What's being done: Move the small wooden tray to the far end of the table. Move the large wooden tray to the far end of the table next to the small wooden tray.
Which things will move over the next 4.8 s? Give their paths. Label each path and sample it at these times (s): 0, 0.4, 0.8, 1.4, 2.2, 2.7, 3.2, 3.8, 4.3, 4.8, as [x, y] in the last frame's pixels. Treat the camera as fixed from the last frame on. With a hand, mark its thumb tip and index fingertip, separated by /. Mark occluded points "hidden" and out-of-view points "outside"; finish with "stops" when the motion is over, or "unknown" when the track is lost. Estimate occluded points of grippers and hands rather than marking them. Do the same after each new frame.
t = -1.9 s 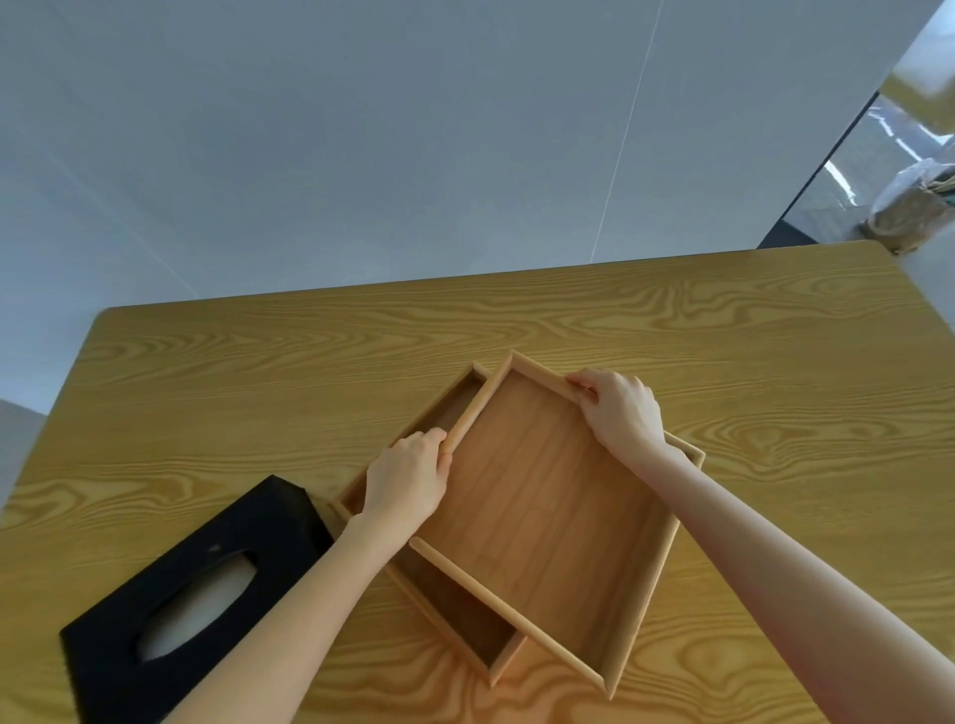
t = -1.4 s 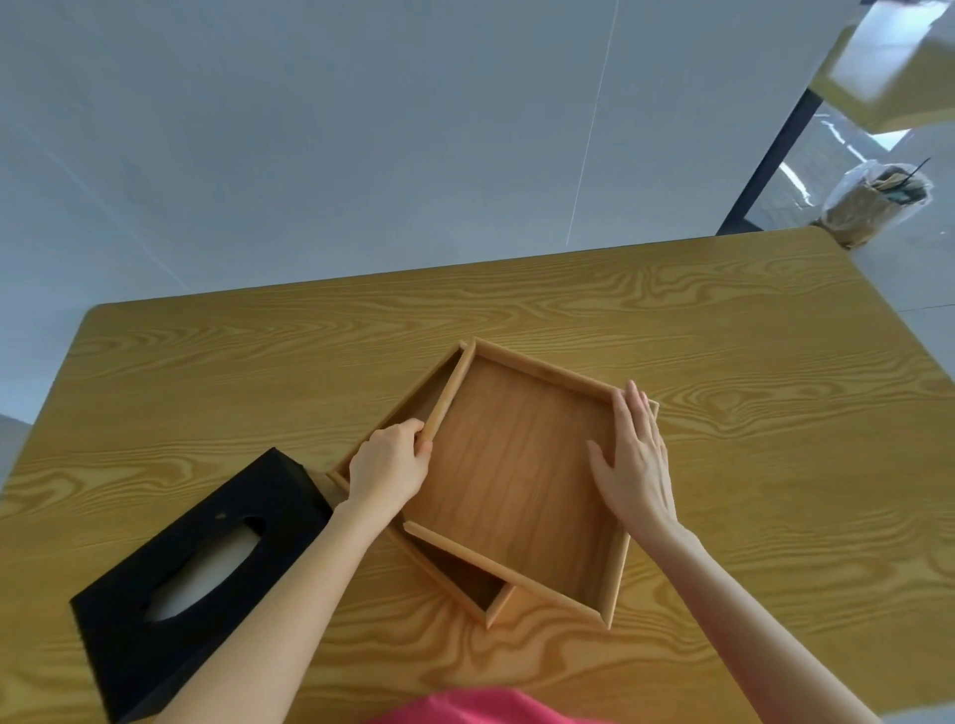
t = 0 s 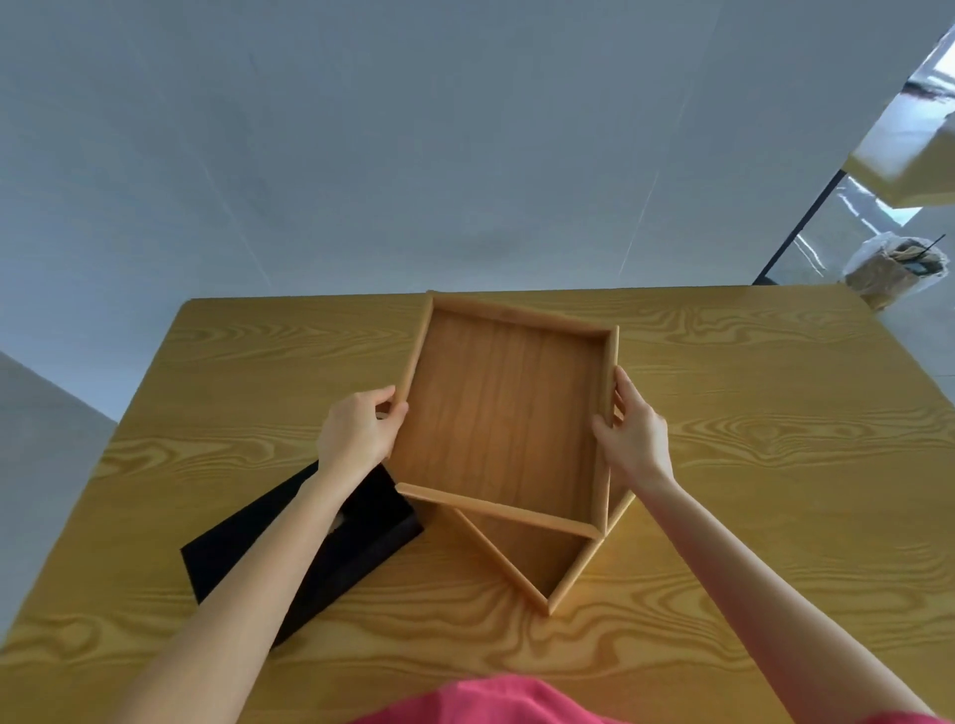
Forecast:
small wooden tray: [504, 415] [415, 342] [365, 315] [375, 348] [409, 343] stops
large wooden tray: [537, 548] [537, 548] [537, 548] [537, 548] [537, 548] [537, 548] [537, 548] [535, 464] [553, 462] [584, 487]
left hand: [401, 393]/[386, 374] [315, 340]/[301, 326] [275, 323]/[263, 315] [296, 350]/[285, 346] [333, 341]/[323, 338] [341, 344]/[321, 319] [414, 369]/[413, 352] [470, 418]/[465, 392] [475, 440]/[473, 412] [518, 520]/[486, 462]
right hand: [595, 413]/[615, 358] [503, 342]/[522, 290] [447, 316]/[462, 269] [445, 341]/[457, 300] [474, 333]/[481, 298] [466, 335]/[478, 304] [529, 375]/[532, 343] [593, 399]/[574, 385] [592, 393]/[572, 377] [622, 509]/[636, 455]

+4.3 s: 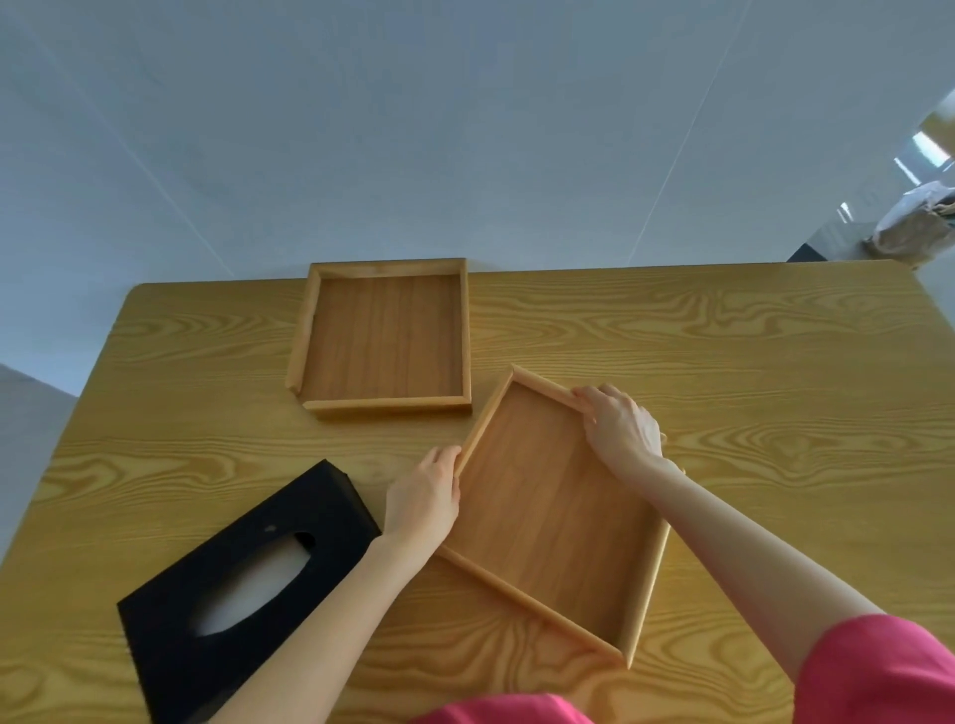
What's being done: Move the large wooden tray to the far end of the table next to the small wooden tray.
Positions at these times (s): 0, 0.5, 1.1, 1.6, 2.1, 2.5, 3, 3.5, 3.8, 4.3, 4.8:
large wooden tray: [549, 508] [570, 510] [582, 506] [589, 438] [573, 379] [572, 363] [610, 362] [609, 368] [593, 359] [569, 335] [563, 328]
left hand: [460, 466]/[459, 430] [508, 560]/[473, 491] [526, 615]/[538, 588] [548, 523]/[551, 497] [540, 457]/[542, 435] [537, 434]/[541, 414] [563, 424]/[560, 393] [650, 470]/[616, 446] [609, 464]/[586, 439] [522, 418]/[520, 404] [499, 403]/[500, 391]
right hand: [597, 407]/[575, 384] [628, 550]/[647, 488] [619, 645]/[601, 617] [634, 530]/[621, 518] [622, 455]/[607, 447] [614, 437]/[600, 428] [588, 429]/[582, 422] [672, 439]/[660, 413] [635, 440]/[635, 421] [579, 412]/[567, 402] [556, 398]/[547, 390]

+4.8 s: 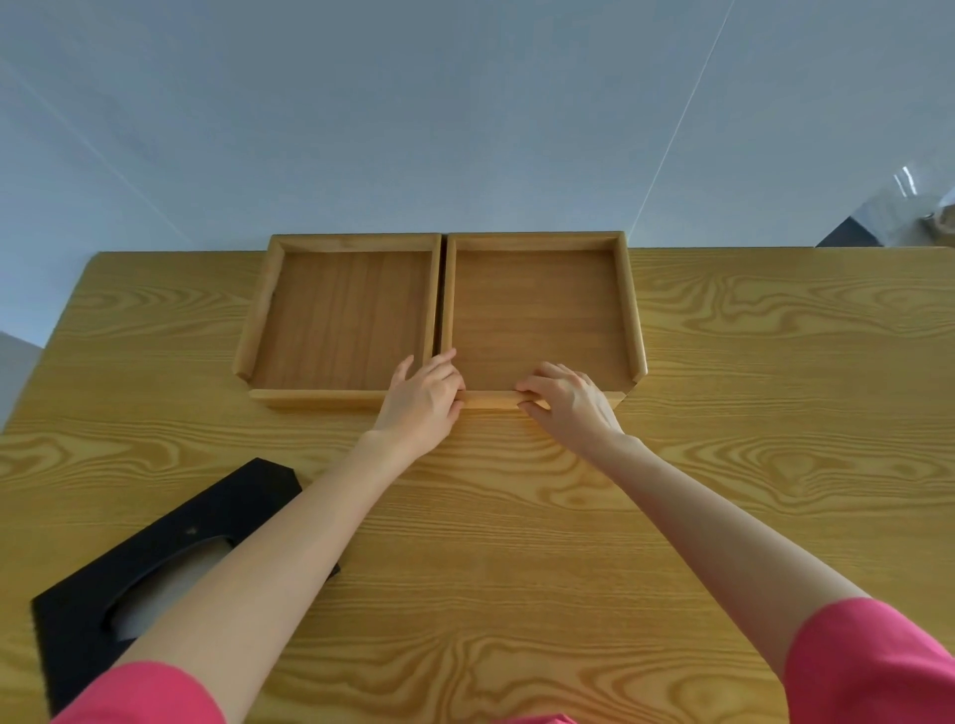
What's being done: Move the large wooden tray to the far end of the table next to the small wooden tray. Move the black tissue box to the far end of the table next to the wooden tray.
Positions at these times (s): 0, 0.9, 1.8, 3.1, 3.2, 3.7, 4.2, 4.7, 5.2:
black tissue box: [169, 587] [169, 587] [169, 587] [182, 593] [188, 586] [226, 557] [234, 554] [230, 553] [173, 523]
left hand: [461, 400]/[464, 386] [428, 403]/[415, 341] [415, 421]/[401, 361] [192, 542]/[206, 470] [202, 536]/[221, 466] [231, 513]/[249, 457] [145, 544]/[119, 486] [130, 557]/[149, 525] [62, 534]/[92, 501]
right hand: [524, 398]/[516, 387] [541, 400]/[526, 384] [501, 426]/[499, 369] [232, 548]/[282, 486] [243, 550]/[297, 494] [279, 536]/[344, 493] [317, 535]/[359, 508] [318, 534]/[320, 544] [262, 503]/[267, 529]

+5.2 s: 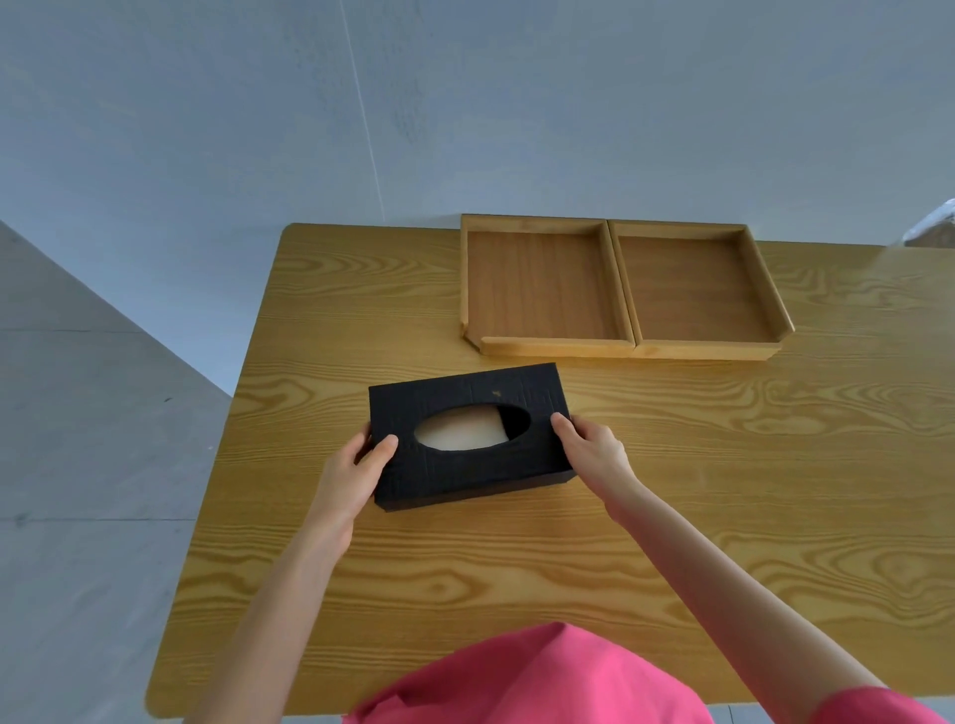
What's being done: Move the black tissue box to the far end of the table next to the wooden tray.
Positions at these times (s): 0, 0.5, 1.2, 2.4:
black tissue box: [472, 433] [376, 345] [339, 245] [336, 220]
left hand: [396, 435]/[387, 418] [299, 339]/[298, 326] [275, 242]/[282, 224] [324, 268]/[270, 221]
right hand: [557, 412]/[548, 439] [461, 329]/[457, 357] [411, 246]/[415, 257] [385, 266]/[395, 211]

